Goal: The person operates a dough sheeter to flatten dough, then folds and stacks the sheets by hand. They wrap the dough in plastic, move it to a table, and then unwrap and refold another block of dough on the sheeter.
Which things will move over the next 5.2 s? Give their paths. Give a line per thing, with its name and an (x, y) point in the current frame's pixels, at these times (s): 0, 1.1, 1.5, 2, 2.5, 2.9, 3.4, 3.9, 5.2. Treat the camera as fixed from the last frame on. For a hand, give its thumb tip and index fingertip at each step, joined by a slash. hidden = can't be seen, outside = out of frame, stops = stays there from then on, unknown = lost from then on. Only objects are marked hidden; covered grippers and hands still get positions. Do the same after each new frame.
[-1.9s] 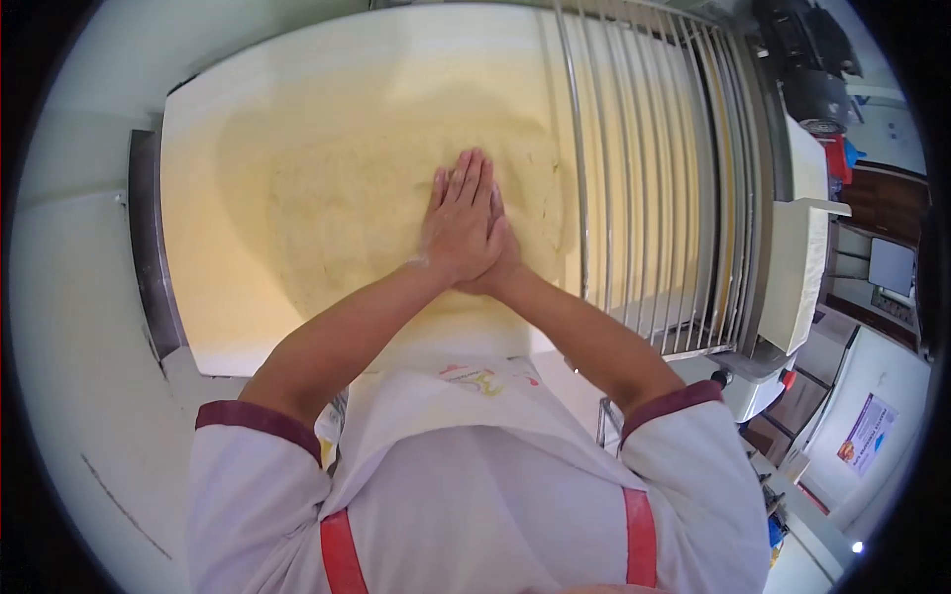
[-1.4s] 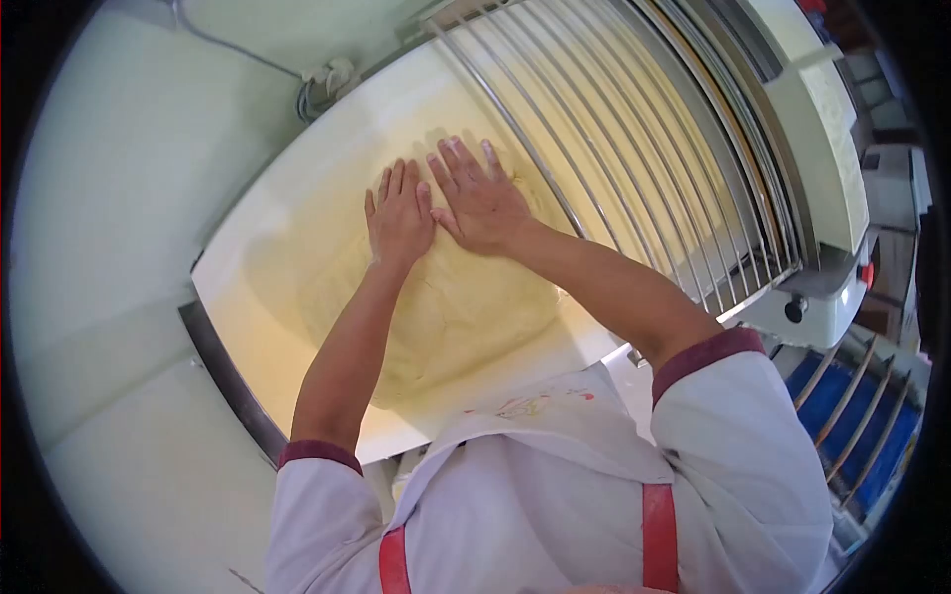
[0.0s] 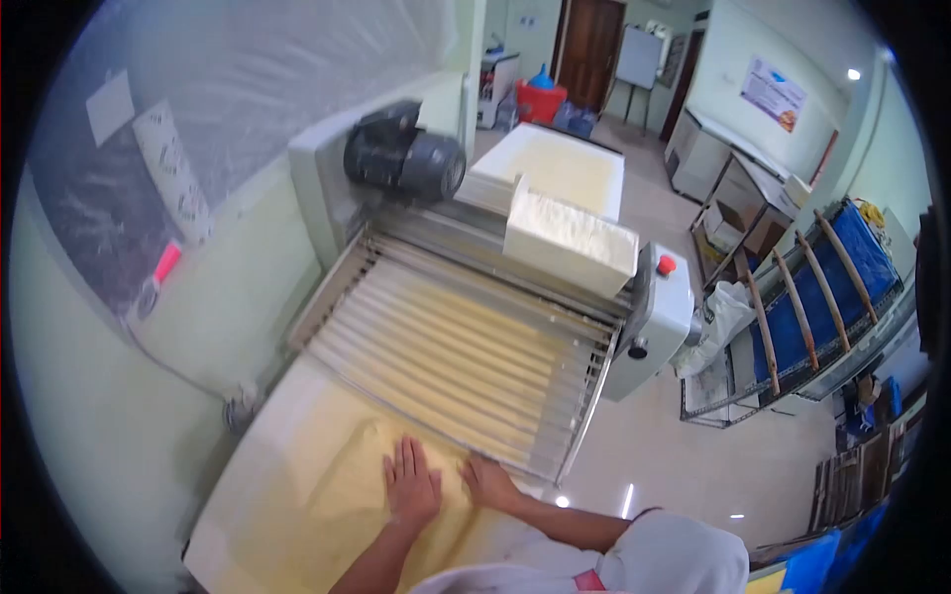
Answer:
pale yellow dough slab: (379, 512) (437, 505) (506, 395) stops
left hand: (438, 473)/(413, 444) (430, 460)/(400, 463) (662, 435)/(653, 435) (680, 327)/(678, 333) (690, 325)/(681, 329) (688, 327)/(680, 330) (687, 327)/(681, 331) (692, 322)/(680, 331) (695, 335)/(689, 354)
right hand: (461, 462)/(465, 453) (634, 239)/(620, 246) (621, 241)/(607, 254) (642, 243)/(632, 257) (643, 249)/(637, 260) (690, 275)/(689, 273) (686, 314)/(681, 322) (669, 348)/(652, 363) (667, 361)/(638, 359)

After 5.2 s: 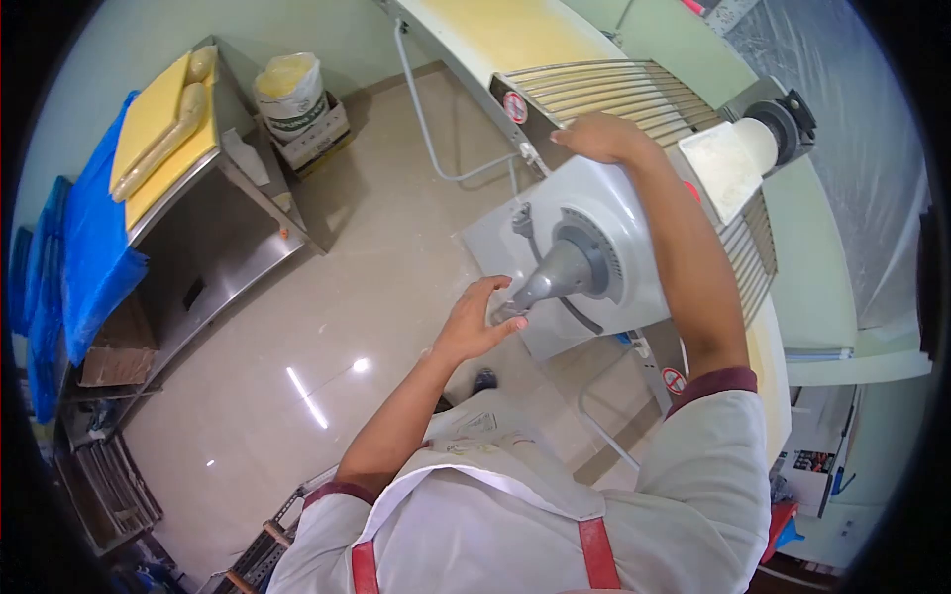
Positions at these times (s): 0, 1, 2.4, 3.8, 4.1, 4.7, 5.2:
pale yellow dough slab: (590, 89) (590, 89) (495, 12) outside outside (491, 11) (517, 52)
gray sheeter thickness adjustment handle: (545, 282) (549, 307) hidden hidden hidden hidden hidden
left hand: (523, 318)/(505, 283) (455, 20)/(457, 22) outside outside outside outside (598, 62)/(601, 66)
right hand: (557, 138)/(576, 139) (797, 238)/(811, 248) (707, 175)/(724, 197) outside outside (515, 22)/(527, 22) (534, 51)/(542, 65)

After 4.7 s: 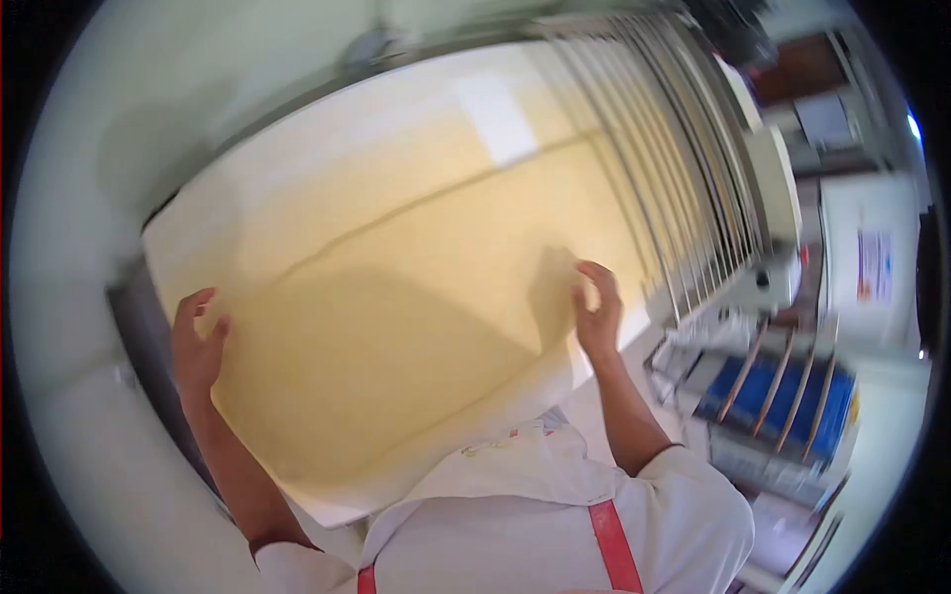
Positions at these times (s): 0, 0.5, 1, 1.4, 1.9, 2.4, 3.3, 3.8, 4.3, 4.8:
pale yellow dough slab: (431, 319) (525, 266) (509, 280) (468, 298) (431, 310) (407, 325) (383, 339) (433, 307) (500, 256) (528, 258)
left hand: (233, 313)/(224, 289) (604, 154)/(583, 139) (554, 173)/(539, 172) (489, 192)/(483, 187) (417, 228)/(415, 219) (342, 265)/(344, 252) (223, 318)/(227, 307) (216, 262)/(214, 253) (591, 148)/(590, 139) (617, 181)/(616, 172)
right hand: (569, 291)/(578, 270) (638, 273)/(648, 264) (601, 301)/(613, 282) (559, 338)/(574, 314) (479, 391)/(503, 364) (426, 426)/(450, 397) (350, 509)/(337, 493) (589, 224)/(605, 204) (603, 182)/(622, 168) (623, 217)/(641, 203)

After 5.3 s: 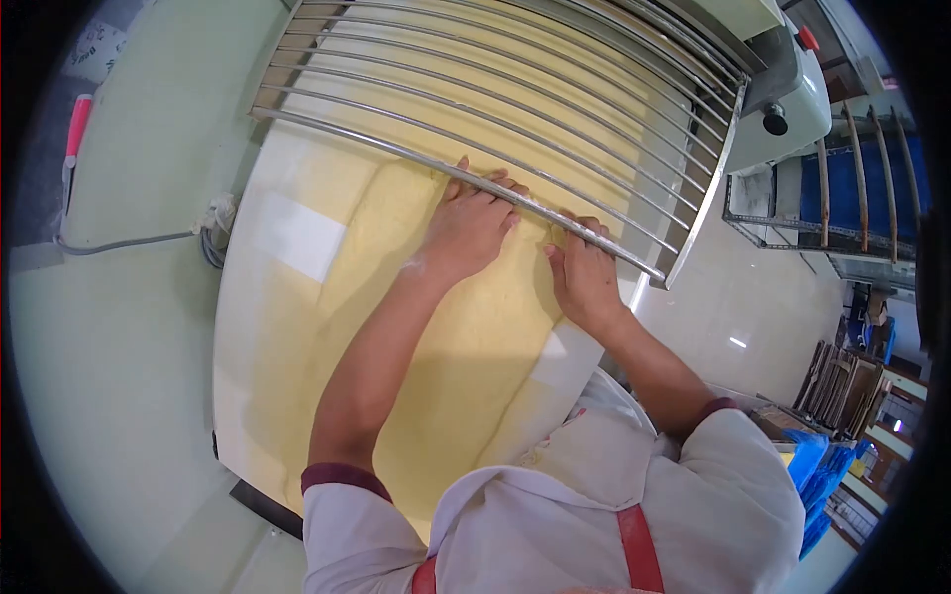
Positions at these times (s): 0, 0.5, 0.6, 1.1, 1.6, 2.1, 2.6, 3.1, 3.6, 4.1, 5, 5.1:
pale yellow dough slab: (438, 319) (440, 332) (430, 352) (401, 373) (385, 439) (381, 459) (377, 458) (379, 465) stops
left hand: (511, 219)/(519, 195) (520, 227)/(519, 211) (501, 253)/(500, 227) (442, 530)/(444, 520) (431, 529)/(429, 518) (407, 519)/(412, 510) (407, 528)/(410, 520) (408, 534)/(411, 524) (419, 554)/(413, 552) (656, 571)/(654, 569) (720, 558)/(716, 558) (708, 554)/(697, 558)
right hand: (547, 245)/(561, 210) (562, 249)/(567, 225) (576, 271)/(583, 249) (557, 283)/(568, 250) (508, 493)/(499, 479) (301, 473)/(281, 466) (295, 488)/(282, 464) (289, 496)/(276, 478) (331, 504)/(308, 516) outside (686, 590)/(681, 590) outside/(669, 593)

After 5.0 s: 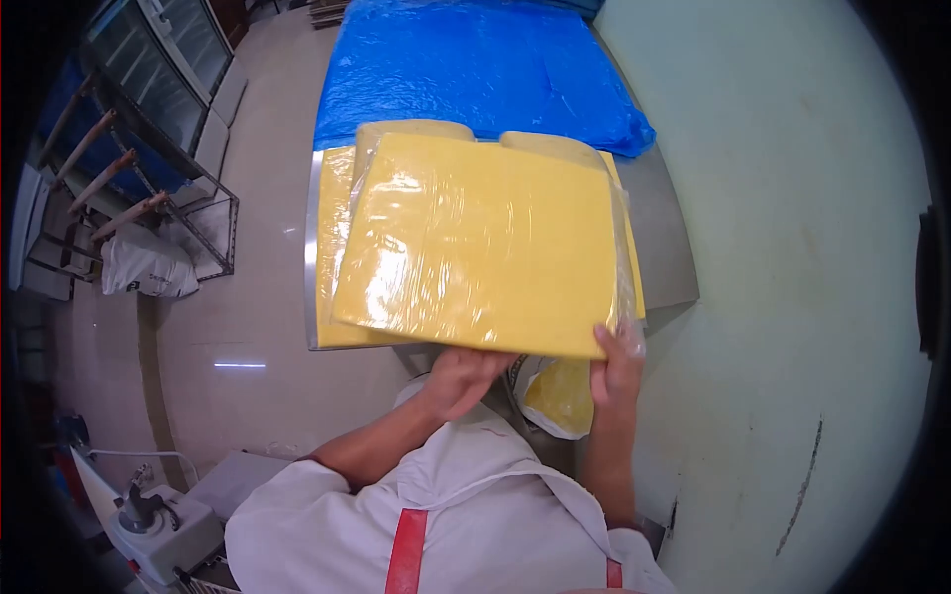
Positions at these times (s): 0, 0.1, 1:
plastic-wrapped yellow butter sheet: (483, 245) (495, 275) outside
left hand: (491, 349)/(504, 320) (491, 373)/(518, 350) outside
right hand: (598, 328)/(608, 304) (601, 375)/(614, 347) outside

